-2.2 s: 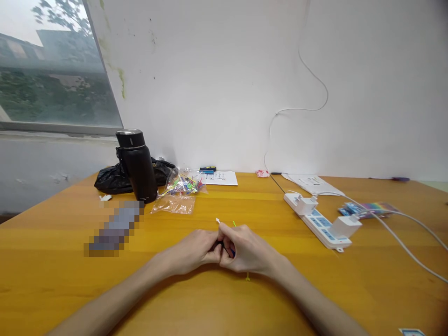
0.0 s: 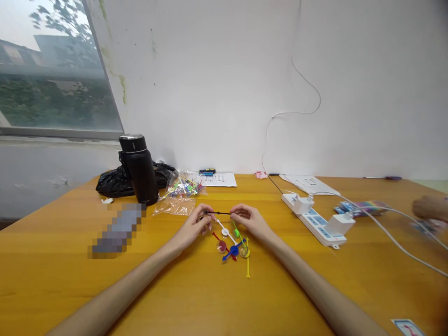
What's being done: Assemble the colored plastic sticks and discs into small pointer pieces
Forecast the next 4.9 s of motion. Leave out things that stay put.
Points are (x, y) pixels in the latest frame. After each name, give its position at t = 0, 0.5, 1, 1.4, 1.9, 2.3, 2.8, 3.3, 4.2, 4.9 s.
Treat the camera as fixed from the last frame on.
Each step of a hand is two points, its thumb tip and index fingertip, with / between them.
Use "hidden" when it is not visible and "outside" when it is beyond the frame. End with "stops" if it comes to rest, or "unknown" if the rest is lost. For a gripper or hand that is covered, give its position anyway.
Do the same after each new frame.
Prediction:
black plastic arrow stick: (220, 213) (229, 201) stops
black plastic disc: hidden hidden (207, 212) (217, 213) (258, 190) (261, 201) stops
white plastic arrow stick: (227, 232) (227, 232) (227, 232) (227, 232) (227, 232) (227, 232) (227, 232) (215, 219) (211, 209) (211, 212)
white plastic disc: (225, 231) (225, 231) (225, 231) (225, 231) (225, 231) (225, 231) (225, 231) (211, 216) stops
left hand: (214, 216)/(213, 212) (203, 224)/(208, 211) (210, 214)/(208, 210) (213, 215)/(216, 212) (213, 217)/(217, 219) (214, 220)/(218, 221) (216, 229)/(226, 226) (210, 214)/(212, 214) (213, 213)/(213, 215) (213, 215)/(213, 220)
right hand: (232, 215)/(232, 214) (240, 202)/(239, 201) (242, 198)/(236, 199) (217, 217)/(216, 211) (258, 194)/(258, 190) (264, 200)/(262, 194) (244, 204)/(236, 207) (220, 218)/(222, 222) (217, 219)/(221, 227) (214, 224)/(215, 221)

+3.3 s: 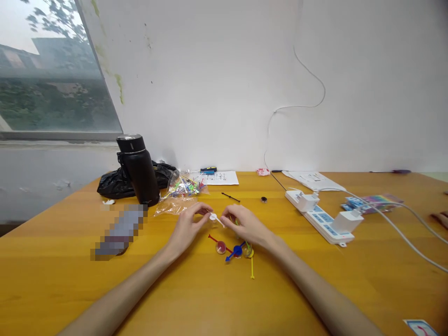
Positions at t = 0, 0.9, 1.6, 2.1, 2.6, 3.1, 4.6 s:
white plastic arrow stick: (216, 219) (213, 210) (212, 212) (217, 213) (221, 208) hidden (223, 219)
left hand: (211, 214)/(214, 214) (214, 213)/(214, 215) (215, 215)/(215, 220) (218, 218)/(218, 220) (217, 217)/(218, 223) (221, 221)/(221, 224) (219, 224)/(220, 225)
right hand: (222, 218)/(224, 222) (219, 219)/(223, 226) (216, 224)/(217, 221) (217, 225)/(213, 216) (215, 231)/(217, 220) (217, 229)/(218, 222) (215, 230)/(221, 229)

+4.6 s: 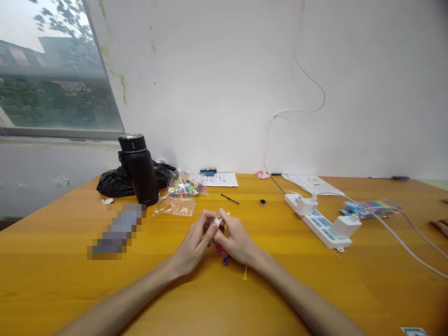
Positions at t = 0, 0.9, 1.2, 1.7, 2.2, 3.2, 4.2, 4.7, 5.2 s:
white plastic arrow stick: (221, 220) hidden hidden (217, 206) (219, 204) (217, 205) (227, 200) stops
white plastic disc: (216, 222) (215, 221) (215, 221) (213, 213) (209, 211) hidden (201, 217) (215, 223) (219, 225)
left hand: (217, 225)/(219, 226) (217, 226)/(218, 223) (216, 224)/(219, 222) (213, 213)/(217, 212) (211, 214)/(213, 217) (207, 211)/(202, 211) (208, 215)/(208, 212) (218, 227)/(215, 215) (217, 224)/(217, 214)
right hand: (213, 231)/(219, 230) (217, 213)/(219, 226) (218, 213)/(219, 224) (211, 227)/(211, 210) (222, 217)/(218, 207) (231, 207)/(230, 213) (240, 200)/(234, 197) (218, 230)/(213, 219) (221, 229)/(217, 222)

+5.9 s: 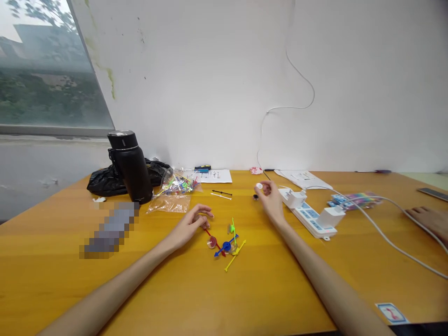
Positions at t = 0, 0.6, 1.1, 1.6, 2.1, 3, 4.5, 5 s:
white plastic disc: (259, 186) (265, 197) stops
red plastic arrow stick: (214, 242) (214, 242) (212, 230) (207, 211) (216, 217) (210, 228) (212, 217) (213, 206)
red plastic disc: (212, 242) (212, 241) (205, 221) (205, 209) (214, 219) (209, 230) (197, 216) (191, 207)
left hand: (207, 217)/(210, 212) (214, 239)/(219, 229) (213, 225)/(214, 226) (200, 205)/(204, 206) (216, 221)/(218, 219) (217, 233)/(211, 235) (212, 215)/(210, 217) (202, 204)/(200, 209)
right hand: (257, 189)/(259, 186) (263, 198)/(267, 194) (254, 196)/(254, 203) (241, 206)/(236, 201) (219, 229)/(212, 218) (214, 237)/(211, 228) (219, 220)/(217, 220) (226, 213)/(226, 209)

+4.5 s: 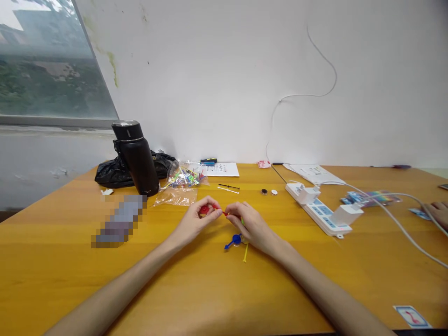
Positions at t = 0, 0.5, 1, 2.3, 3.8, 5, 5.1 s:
red plastic arrow stick: (221, 212) (222, 200) (222, 202) (227, 193) stops
red plastic disc: (206, 210) (200, 201) (197, 205) (215, 212) (223, 205) (276, 202) (276, 202)
left hand: (222, 209)/(219, 211) (211, 198)/(208, 203) (213, 199)/(208, 207) (221, 211)/(215, 208) (221, 214)/(218, 208) (219, 219)/(222, 216) (219, 220)/(222, 216)
right hand: (229, 214)/(226, 215) (236, 207)/(236, 203) (237, 206)/(235, 205) (240, 193)/(238, 192) (226, 210)/(224, 204) (275, 202)/(281, 205) (274, 202)/(280, 204)

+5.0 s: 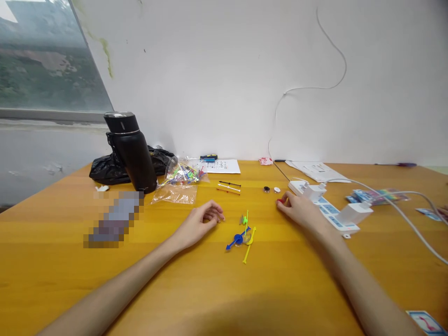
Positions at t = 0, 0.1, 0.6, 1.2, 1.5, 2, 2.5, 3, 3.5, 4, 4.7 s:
green stick-and-disc pointer: (244, 220) (244, 220) (244, 220) (238, 205) (232, 207) (223, 205) (227, 207) (228, 212) (223, 204) (223, 213) (223, 210)
left hand: (220, 218)/(223, 215) (220, 219)/(223, 216) (234, 252)/(238, 232) (228, 218)/(227, 223) (229, 218)/(227, 203) (225, 208)/(223, 206) (227, 210)/(226, 208) (234, 218)/(233, 212) (220, 204)/(224, 198) (228, 218)/(223, 212) (227, 216)/(222, 215)
right hand: (278, 201)/(284, 204) (278, 201)/(283, 203) (272, 197)/(271, 195) (246, 207)/(243, 208) (239, 207)/(235, 208) (233, 205)/(232, 206) (235, 205)/(236, 207) (234, 205)/(234, 207) (242, 197)/(243, 211) (226, 222)/(223, 208) (230, 220)/(218, 213)

